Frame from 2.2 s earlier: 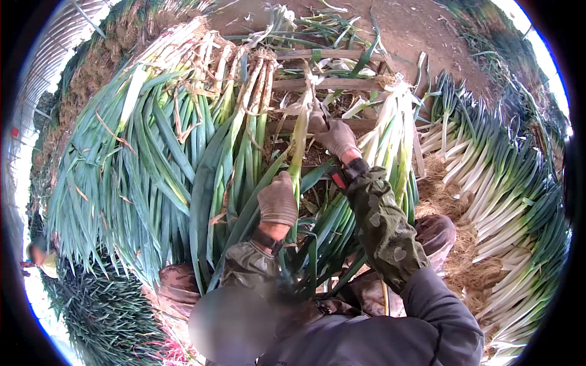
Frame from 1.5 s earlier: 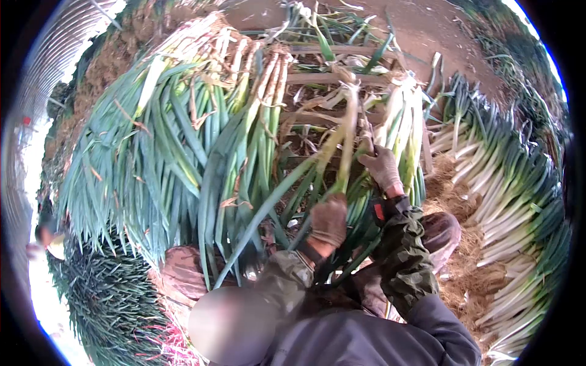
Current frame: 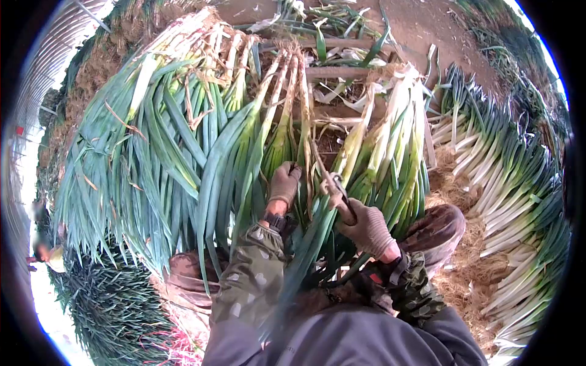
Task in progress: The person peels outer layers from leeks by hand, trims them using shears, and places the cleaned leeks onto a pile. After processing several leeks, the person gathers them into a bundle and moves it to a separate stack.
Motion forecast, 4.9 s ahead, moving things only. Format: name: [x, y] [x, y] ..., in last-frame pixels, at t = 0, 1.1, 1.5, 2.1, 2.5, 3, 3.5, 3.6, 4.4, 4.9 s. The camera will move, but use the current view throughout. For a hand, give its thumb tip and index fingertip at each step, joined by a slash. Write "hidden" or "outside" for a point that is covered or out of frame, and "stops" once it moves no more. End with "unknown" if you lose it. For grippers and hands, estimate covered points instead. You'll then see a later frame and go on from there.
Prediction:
metal shears-like trimming tool: [331, 186] [322, 149] [326, 158] [314, 108] [323, 110] [347, 160] [345, 121] [314, 164] [332, 180] [325, 212]
slender leek: [305, 157] [306, 149] [305, 149] [306, 136] [310, 139] [322, 151] stops
thick leafy leek: [279, 142] [279, 142] [279, 142] [279, 142] [279, 142] [279, 142] [279, 142] [279, 142] [300, 162] [298, 158]
left hand: [297, 167]/[295, 168] [306, 170]/[297, 169] [308, 172]/[298, 169] [306, 175]/[297, 170] [311, 174]/[302, 172] [323, 175]/[316, 174] [316, 173]/[303, 165] [285, 163]/[271, 152] [301, 179]/[288, 168] [293, 170]/[289, 171]
right hand: [340, 222]/[352, 212] [325, 172]/[337, 164] [329, 179]/[340, 172] [316, 124]/[328, 121] [324, 127]/[335, 125] [352, 188]/[364, 184] [343, 159]/[352, 156] [326, 191]/[334, 185] [335, 214]/[348, 206] [330, 243]/[343, 235]

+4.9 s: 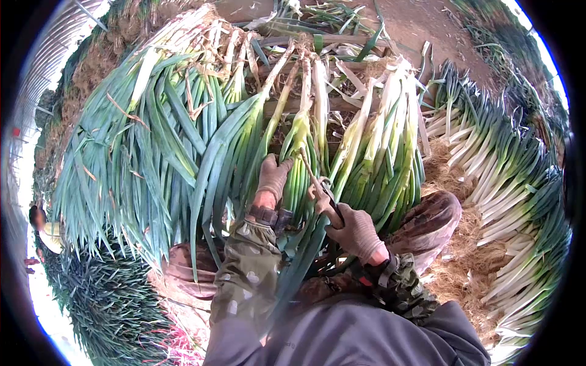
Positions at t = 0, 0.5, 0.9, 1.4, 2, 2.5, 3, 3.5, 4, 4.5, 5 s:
metal shears-like trimming tool: [323, 197] [321, 161] [319, 130] [314, 96] [338, 178] [344, 142] [311, 154] [310, 181] [308, 140] [311, 109] [316, 93]
thick leafy leek: [298, 139] [299, 142] [299, 138] [301, 139] [305, 143] [324, 144] [305, 130] stops
thin yellowish leek: [266, 139] [266, 139] [266, 139] [266, 139] [266, 139] [266, 139] [274, 125] [284, 133] [284, 138] [287, 131] [295, 137]
left hand: [291, 158]/[287, 159] [289, 158]/[286, 160] [286, 158]/[285, 162] [285, 158]/[287, 162] [290, 159]/[292, 162] [315, 172]/[305, 173] [276, 142]/[266, 139] [276, 143]/[272, 145] [273, 144]/[269, 146] [272, 145]/[270, 149] [283, 149]/[278, 149]
right hand: [329, 227]/[342, 219] [325, 187]/[338, 185] [320, 147]/[332, 149] [313, 108]/[327, 110] [347, 205]/[360, 198] [345, 176]/[359, 170] [319, 182]/[331, 176] [316, 210]/[329, 202] [312, 166]/[325, 160] [311, 118]/[325, 124] [309, 111]/[321, 110]

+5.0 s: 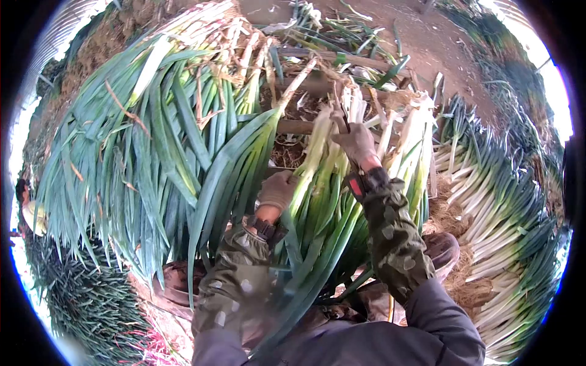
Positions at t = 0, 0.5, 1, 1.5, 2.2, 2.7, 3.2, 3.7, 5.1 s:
metal shears-like trimming tool: [340, 121] [311, 179] [303, 221] [294, 220] [297, 164] [304, 127] [308, 151] [349, 191] [293, 174]
leek with broad curved leaves: [275, 116] [272, 128] [279, 163] [270, 164] [271, 163] [273, 163] [275, 160] [301, 161] [334, 167]
left hand: [295, 175]/[288, 173] [263, 143]/[257, 130] [270, 181]/[259, 171] [269, 184]/[254, 179] [270, 185]/[256, 177] [271, 185]/[257, 180] [275, 183]/[261, 176] [284, 189]/[284, 181] [257, 165]/[232, 149]
right hand: [329, 140]/[341, 140] [317, 209]/[331, 202] [310, 254]/[323, 244] [298, 251]/[313, 244] [295, 187]/[309, 184] [300, 147]/[317, 145] [309, 178]/[324, 175] [352, 201]/[350, 202] [301, 212]/[312, 202]

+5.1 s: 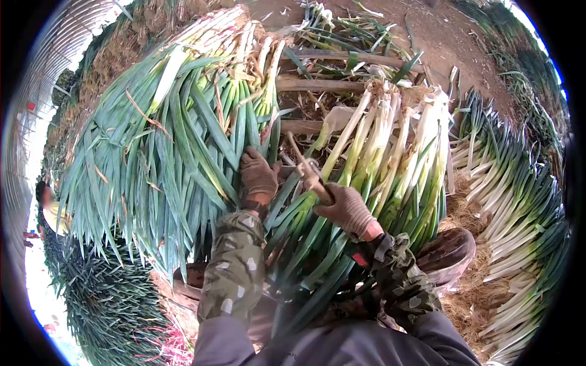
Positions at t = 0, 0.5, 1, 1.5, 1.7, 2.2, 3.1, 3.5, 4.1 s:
metal shears-like trimming tool: [309, 173] [319, 180] [336, 192] [323, 197] [320, 194] [316, 167] [317, 128] [321, 111] [318, 157]
long-stemmed leek: [268, 105] [283, 112] [310, 158] [300, 146] [300, 142] [302, 139] [302, 137] [302, 139] [301, 146]
left hand: [276, 165]/[252, 151] [282, 168]/[269, 152] [280, 235]/[283, 218] [290, 172]/[290, 160] [298, 163]/[295, 153] [303, 156]/[292, 150] [309, 164]/[294, 158] stops
right hand: [317, 209]/[329, 200] [329, 217]/[336, 207] [343, 218]/[347, 214] [327, 230]/[341, 224] [323, 223]/[337, 217] [317, 193]/[330, 190] [314, 142]/[327, 142] [316, 128]/[328, 124] [318, 181]/[332, 177]

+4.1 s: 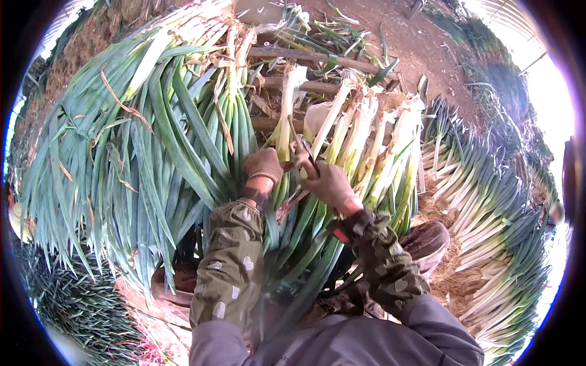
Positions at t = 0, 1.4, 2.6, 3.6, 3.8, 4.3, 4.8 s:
metal shears-like trimming tool: [302, 156] [325, 229] [317, 139] [311, 188] [317, 188] [315, 210] [308, 232]
long-stemmed leek: [283, 145] [298, 174] [307, 190] [299, 189] stops
leek with bent leaf: hidden [241, 99] [241, 99] [240, 95] [258, 118] [285, 181] [280, 176]
left hand: [291, 165]/[272, 161] [300, 185]/[282, 172] [300, 193]/[292, 184] [235, 119]/[229, 105] [252, 155]/[252, 137] [267, 206]/[270, 183] [271, 203]/[264, 189]
right hand: [302, 180]/[315, 177] [329, 264]/[343, 253] [318, 173]/[327, 172] [317, 224]/[324, 215] [318, 228]/[326, 218] [317, 240]/[326, 231] [309, 268]/[324, 258]

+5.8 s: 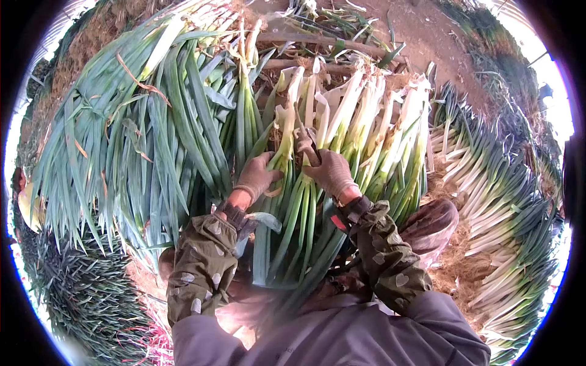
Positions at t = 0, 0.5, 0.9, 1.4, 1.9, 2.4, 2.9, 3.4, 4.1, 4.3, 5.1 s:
metal shears-like trimming tool: [306, 144] [308, 104] [313, 141] [334, 182] [322, 208] [313, 158] [318, 116] [303, 132] [301, 177] [304, 202] [291, 171]
leek with bent leaf: [285, 151] [285, 147] [285, 148] [288, 156] [288, 161] [289, 166] [295, 167] [296, 206] stops
leek with brownish skin: [244, 82] [244, 82] [244, 82] [244, 82] [244, 82] [244, 82] [244, 82] [246, 85] [268, 128] [271, 147] [266, 142]
left hand: [281, 174]/[275, 154] [282, 174]/[279, 157] [284, 173]/[276, 157] [291, 179]/[282, 167] [279, 167]/[279, 168] [275, 166]/[277, 169] [295, 171]/[295, 169] [266, 126]/[257, 118] [268, 168]/[259, 156] [267, 190]/[258, 176] [269, 170]/[259, 165]
right hand: [304, 169]/[318, 165] [302, 124]/[316, 118] [314, 169]/[327, 166] [334, 220]/[344, 208] [327, 241]/[340, 230] [317, 189]/[329, 184] [317, 140]/[329, 142] [306, 163]/[318, 158] [311, 212]/[322, 198] [314, 236]/[324, 221] [294, 198]/[308, 190]

